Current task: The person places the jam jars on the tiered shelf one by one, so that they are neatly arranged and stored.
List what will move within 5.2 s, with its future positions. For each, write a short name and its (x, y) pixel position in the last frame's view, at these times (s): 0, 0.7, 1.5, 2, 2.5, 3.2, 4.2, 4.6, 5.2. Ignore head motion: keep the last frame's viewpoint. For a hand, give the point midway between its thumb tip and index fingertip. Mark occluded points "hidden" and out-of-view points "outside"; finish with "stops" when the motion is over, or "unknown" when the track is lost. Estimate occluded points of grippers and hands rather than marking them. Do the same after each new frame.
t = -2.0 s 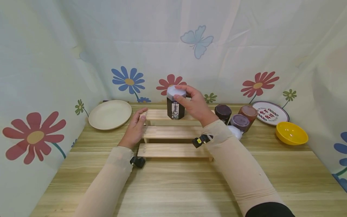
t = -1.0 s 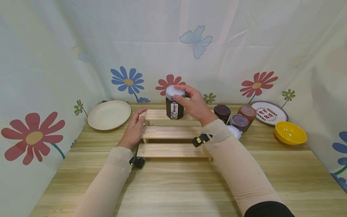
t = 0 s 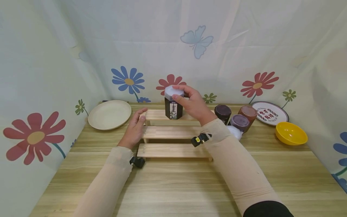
dark jam jar with white lid: (173, 104) (173, 104) (169, 103) (169, 103) (168, 103) (166, 104) stops
right hand: (169, 92) (168, 92) (164, 92) (165, 92) (164, 92) (162, 93) stops

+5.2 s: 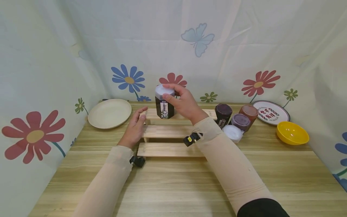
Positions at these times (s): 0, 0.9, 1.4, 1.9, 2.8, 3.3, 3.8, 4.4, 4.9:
dark jam jar with white lid: (165, 102) (164, 102) (164, 103) (163, 102) (161, 103) (160, 102) (159, 102) (157, 102) (155, 102)
right hand: (160, 91) (159, 91) (159, 91) (159, 91) (157, 91) (155, 91) (155, 91) (152, 91) (150, 90)

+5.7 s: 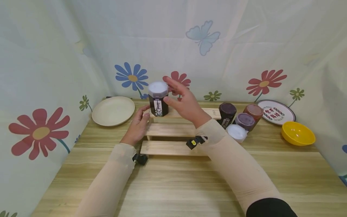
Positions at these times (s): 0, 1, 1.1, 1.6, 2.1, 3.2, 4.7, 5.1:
yellow jam jar with white lid: (236, 134) (236, 134) (236, 134) (236, 134) (234, 138) (234, 138) (233, 114) (227, 112)
right hand: (162, 89) (210, 117) (214, 120) (229, 126) (228, 130) (225, 132) (227, 108) (222, 105)

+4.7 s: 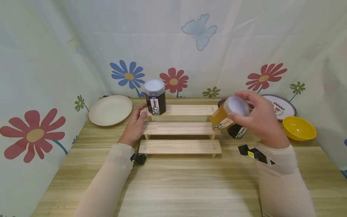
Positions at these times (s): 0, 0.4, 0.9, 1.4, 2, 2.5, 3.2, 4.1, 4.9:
yellow jam jar with white lid: (228, 113) (223, 110) (221, 108) (220, 105) (220, 104) (218, 103) (213, 101) (205, 100) (196, 99)
right hand: (226, 105) (221, 102) (219, 99) (219, 96) (218, 95) (217, 92) (211, 90) (202, 89) (193, 89)

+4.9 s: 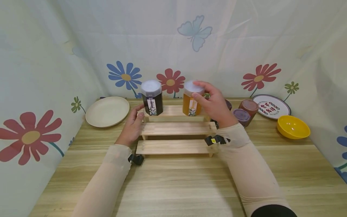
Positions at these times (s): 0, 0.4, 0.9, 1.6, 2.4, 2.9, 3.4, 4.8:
yellow jam jar with white lid: (192, 99) (189, 99) (185, 99) (180, 99) stops
right hand: (190, 89) (186, 89) (181, 89) (176, 89) (175, 88) (175, 88) (176, 89) (209, 106)

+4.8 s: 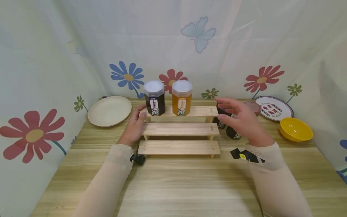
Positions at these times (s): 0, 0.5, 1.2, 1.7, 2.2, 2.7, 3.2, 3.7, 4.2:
dark jam jar with light purple lid: (235, 131) (235, 131) (235, 131) (235, 131) (235, 131) (239, 126) (238, 127) (238, 127) (240, 122)
right hand: (212, 107) (225, 111) (238, 112) (244, 120) (243, 121) (238, 119) (235, 121) (234, 120) (235, 113)

